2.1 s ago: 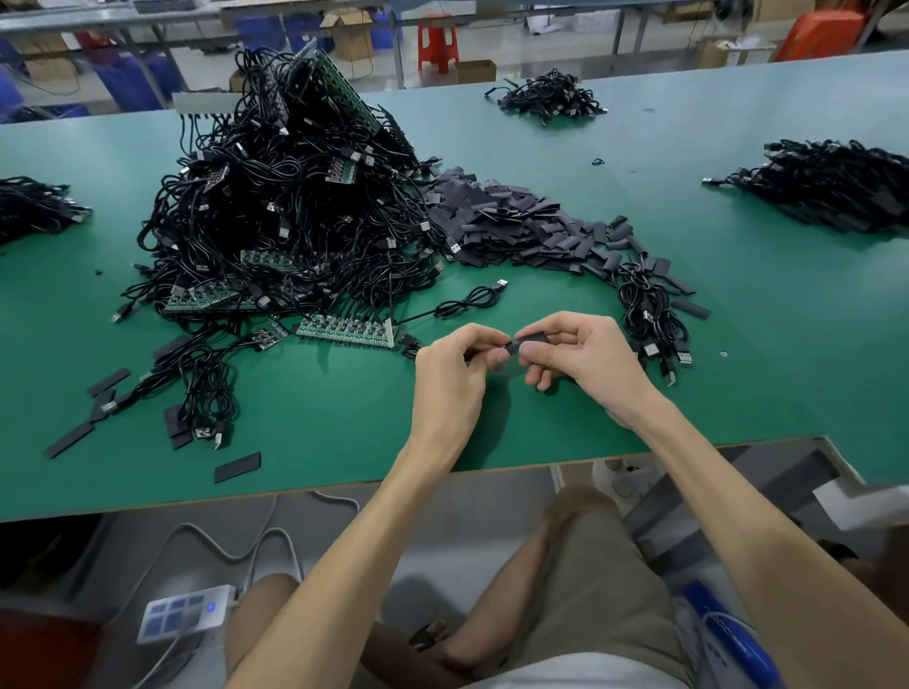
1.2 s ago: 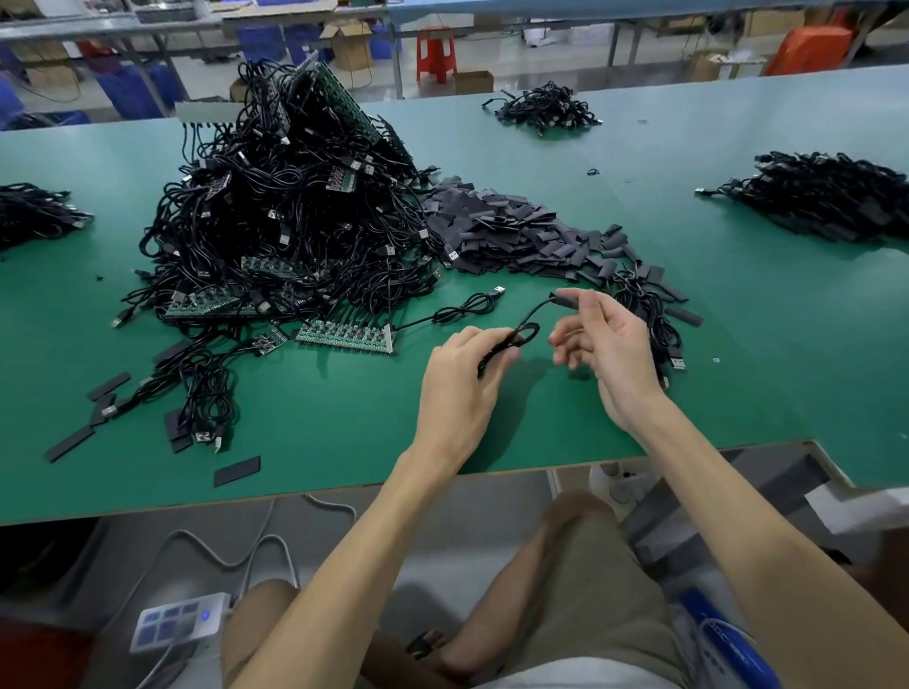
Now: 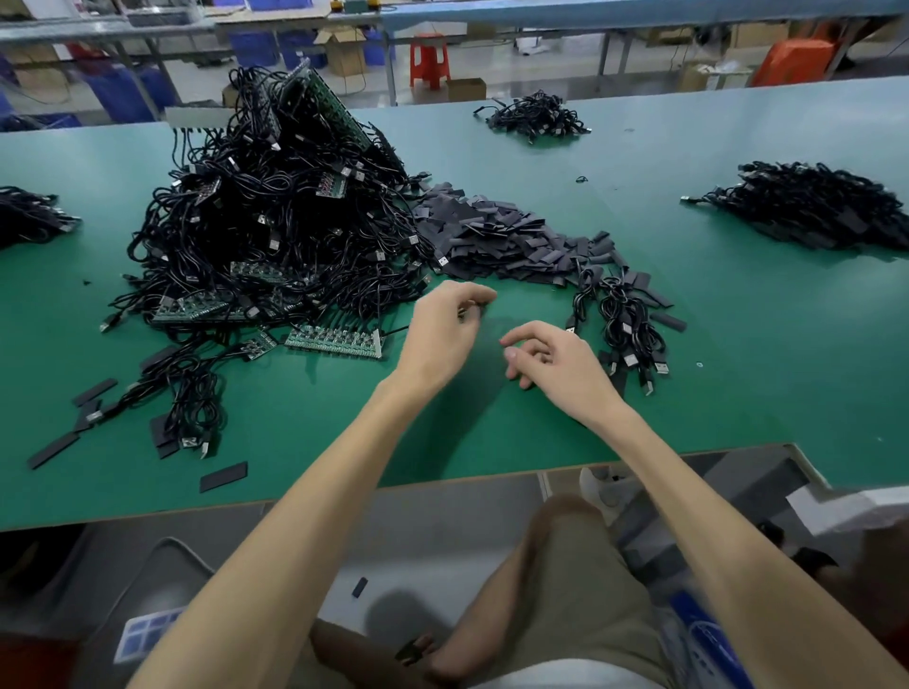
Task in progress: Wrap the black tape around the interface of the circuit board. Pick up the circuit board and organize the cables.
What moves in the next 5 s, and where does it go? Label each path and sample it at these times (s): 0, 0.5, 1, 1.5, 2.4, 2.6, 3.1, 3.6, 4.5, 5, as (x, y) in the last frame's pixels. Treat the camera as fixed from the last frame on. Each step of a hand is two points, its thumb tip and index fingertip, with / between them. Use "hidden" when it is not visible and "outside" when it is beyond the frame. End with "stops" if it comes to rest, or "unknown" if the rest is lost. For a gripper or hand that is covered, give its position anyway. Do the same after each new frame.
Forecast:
coiled black USB cable with small white-backed board: (466, 308) (480, 318) (517, 324) (500, 334) (519, 317) (529, 316) (525, 320) (527, 314) stops
handful of flat black sleeves: hidden hidden hidden hidden hidden (466, 259) (473, 243) (467, 244) (480, 241) (480, 276)
left hand: (469, 312)/(493, 298) (431, 326)/(436, 325) (481, 340)/(497, 331) (495, 375)/(506, 370) (509, 368)/(512, 378) (507, 369)/(507, 377) (465, 277)/(482, 239) (476, 281)/(484, 248) (516, 274)/(505, 251) (507, 312)/(506, 292)
right hand: (513, 355)/(506, 349) (510, 351)/(505, 349) (516, 332)/(507, 349) (513, 333)/(513, 333) (507, 352)/(511, 340) (505, 355)/(506, 348) (505, 362)/(504, 354) (500, 360)/(500, 353) (498, 356)/(499, 352) (515, 344)/(515, 335)

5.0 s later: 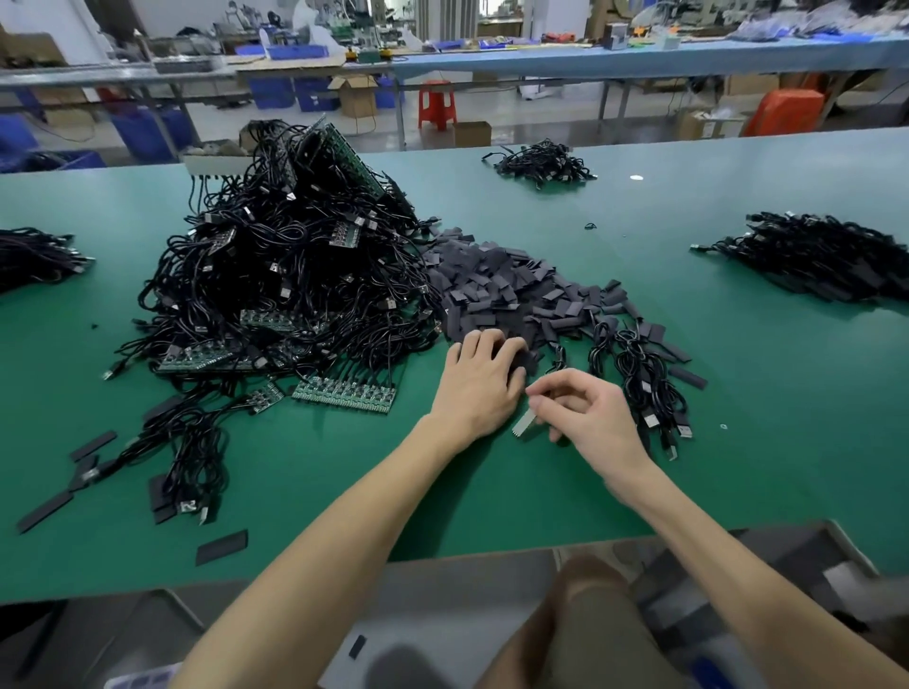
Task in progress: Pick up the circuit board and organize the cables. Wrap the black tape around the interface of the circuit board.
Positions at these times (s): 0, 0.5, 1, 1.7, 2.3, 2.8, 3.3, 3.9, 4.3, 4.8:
coiled black USB cable with small white-backed board: (548, 374) (561, 376) (559, 371) (555, 377) (560, 373) stops
handful of flat black sleeves: (497, 338) (511, 374) (518, 382) stops
flat black tape sleeve: hidden hidden hidden (470, 373) (475, 376) (486, 388) (493, 393) stops
left hand: (520, 366)/(519, 343) (503, 373)/(506, 358) (461, 370)/(470, 349) (468, 370)/(476, 352) (484, 365)/(484, 374) (493, 385)/(495, 375) (499, 395)/(504, 384) (502, 400)/(508, 386) (506, 403)/(510, 390) (513, 405)/(513, 388)
right hand: (531, 403)/(531, 395) (550, 388)/(550, 380) (532, 400)/(534, 394) (525, 411)/(525, 404) (531, 406)/(534, 391) (538, 402)/(537, 386) (545, 396)/(544, 383) (543, 398)/(544, 388) stops

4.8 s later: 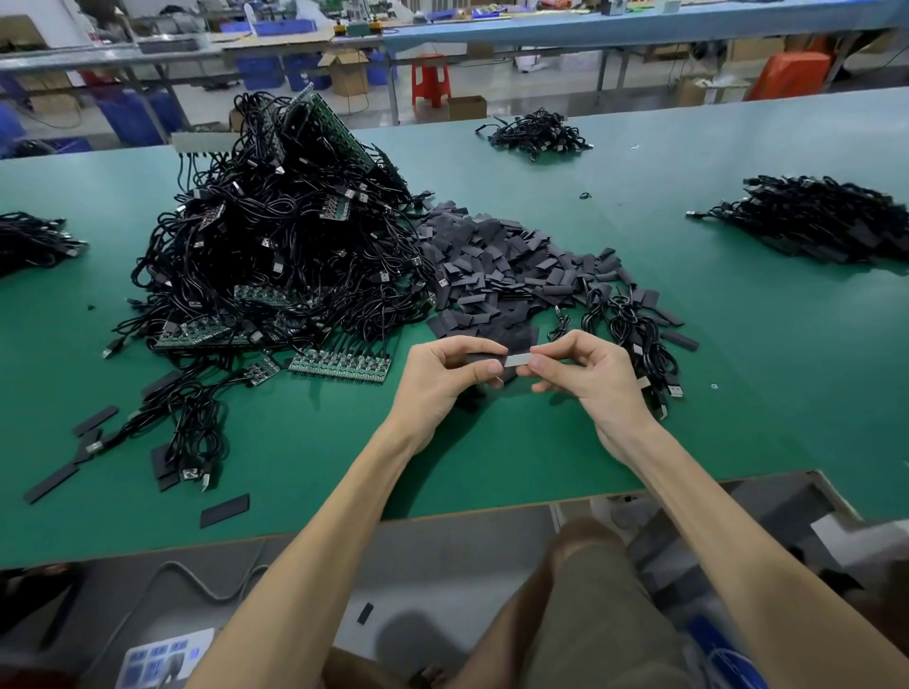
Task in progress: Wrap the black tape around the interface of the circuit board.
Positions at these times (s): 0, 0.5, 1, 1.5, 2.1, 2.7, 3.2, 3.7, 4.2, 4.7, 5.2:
flat black tape sleeve: (487, 361) (490, 363) (501, 366) (505, 366) (512, 367) (515, 365) (515, 367) (518, 358) (517, 364) stops
left hand: (504, 369)/(505, 353) (505, 372)/(506, 353) (499, 372)/(500, 359) (504, 371)/(502, 359) (498, 365)/(507, 383) (502, 362)/(515, 366) (501, 364)/(510, 370) (492, 359)/(506, 352) (494, 367)/(503, 359) stops

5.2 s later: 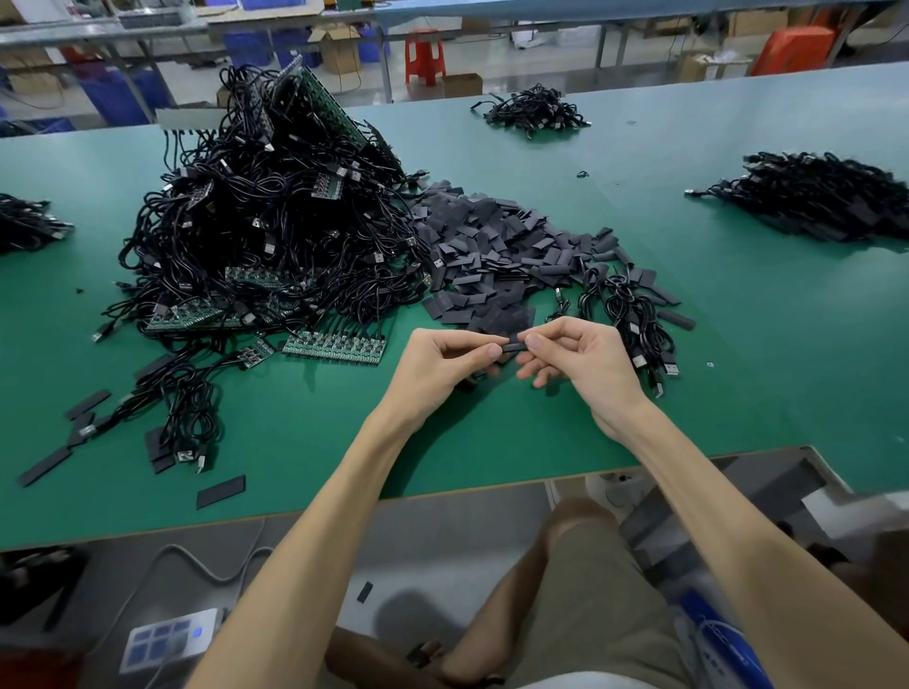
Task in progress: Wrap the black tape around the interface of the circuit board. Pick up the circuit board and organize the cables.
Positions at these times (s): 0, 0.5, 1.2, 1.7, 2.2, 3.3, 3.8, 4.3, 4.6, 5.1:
coiled black USB cable with small white-backed board: (558, 313) (563, 312) (522, 291) (601, 251) (618, 309) (589, 301) stops
green circuit board strip with black cables: (334, 347) (334, 347) (334, 347) (334, 347) (334, 347) (377, 351) (417, 345) (450, 332) (482, 351) (479, 355)
flat black tape sleeve: (513, 347) (518, 345) (496, 306) (598, 262) hidden hidden hidden hidden hidden hidden
left hand: (495, 351)/(501, 340) (511, 352)/(508, 350) (492, 301)/(506, 298) (597, 252)/(609, 227) (606, 320)/(610, 314) (415, 358)/(384, 317) (432, 350)/(421, 332) (441, 348)/(453, 311) (482, 359)/(486, 319) (478, 358)/(473, 329)
right hand: (528, 342)/(522, 341) (528, 340)/(521, 342) (511, 356)/(507, 350) (518, 360)/(514, 357) (529, 370)/(520, 352) (514, 357)/(505, 353) (515, 357)/(504, 354) (510, 356)/(503, 336) (499, 359)/(501, 332) (510, 356)/(509, 348)

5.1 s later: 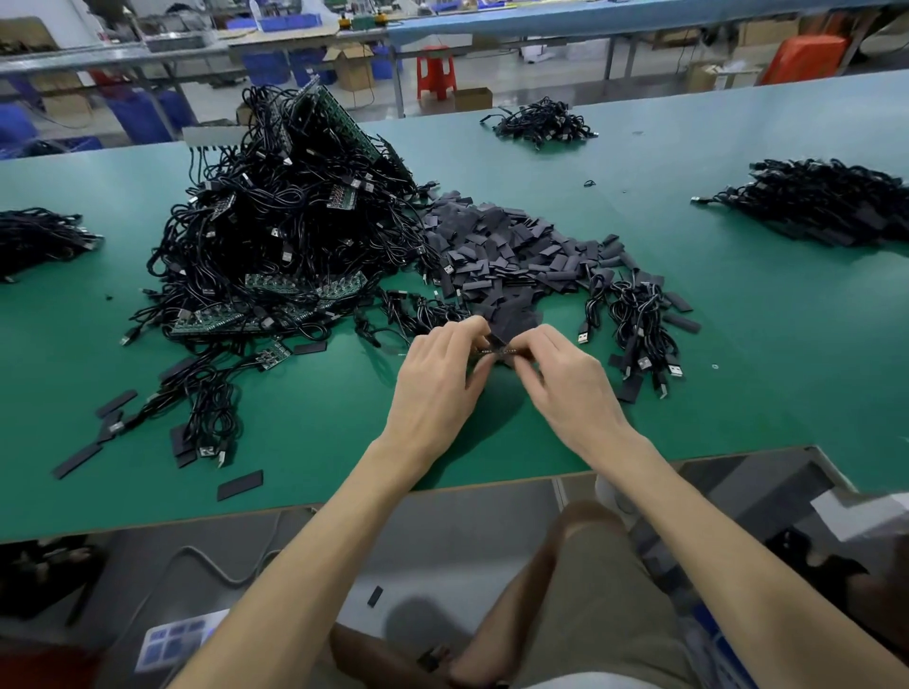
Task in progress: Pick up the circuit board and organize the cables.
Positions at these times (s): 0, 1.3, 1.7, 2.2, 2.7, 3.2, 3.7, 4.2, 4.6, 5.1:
green circuit board strip with black cables: (486, 354) (400, 389) (396, 390) (381, 381) (371, 382) stops
black USB cable with small green board: hidden (547, 325) (547, 333) (545, 338) (539, 339) (541, 324) (546, 320) (522, 330) (500, 347) (509, 350)
left hand: (485, 359)/(480, 331) (491, 365)/(485, 341) (482, 372)/(483, 352) (470, 363)/(475, 338) (478, 347)/(475, 351) (399, 339)/(398, 327) (477, 361)/(476, 360) (482, 364)/(472, 366) (480, 355)/(479, 343) (493, 360)/(487, 342)
right hand: (516, 357)/(516, 350) (594, 309)/(590, 317) (601, 305)/(594, 310) (594, 306)/(588, 307) (551, 326)/(548, 327) (575, 314)/(571, 311) (581, 314)/(579, 305) (539, 330)/(534, 326) (505, 366)/(503, 355) (523, 363)/(520, 349)

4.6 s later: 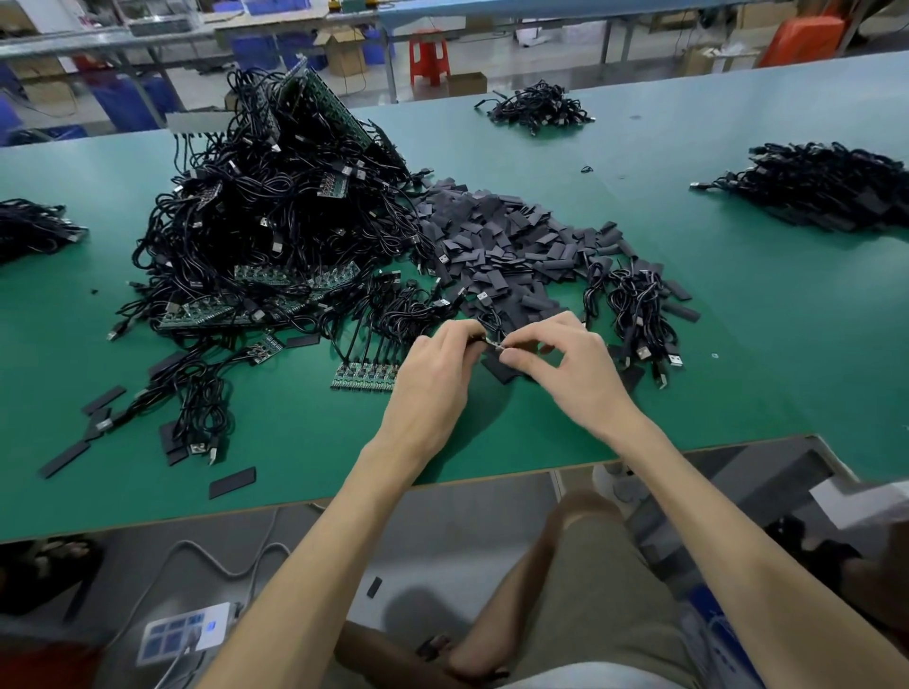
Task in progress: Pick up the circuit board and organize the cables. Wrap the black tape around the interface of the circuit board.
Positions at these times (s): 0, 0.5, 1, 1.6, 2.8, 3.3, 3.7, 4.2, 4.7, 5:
flat black tape sleeve: (479, 341) (486, 346) (484, 348) (486, 355) (487, 347) (482, 345) (481, 348) (480, 352) (487, 353) (490, 356)
left hand: (476, 346)/(475, 335) (490, 352)/(483, 333) (482, 354)/(483, 337) (494, 361)/(491, 353) (477, 353)/(473, 352) (466, 357)/(472, 340) unknown
right hand: (502, 357)/(500, 346) (520, 354)/(518, 340) (518, 355)/(517, 341) (501, 359)/(499, 347) (521, 344)/(516, 330) (514, 351)/(513, 338) (513, 357)/(511, 347) (509, 358)/(509, 350) (500, 358)/(498, 348) (511, 356)/(509, 365)

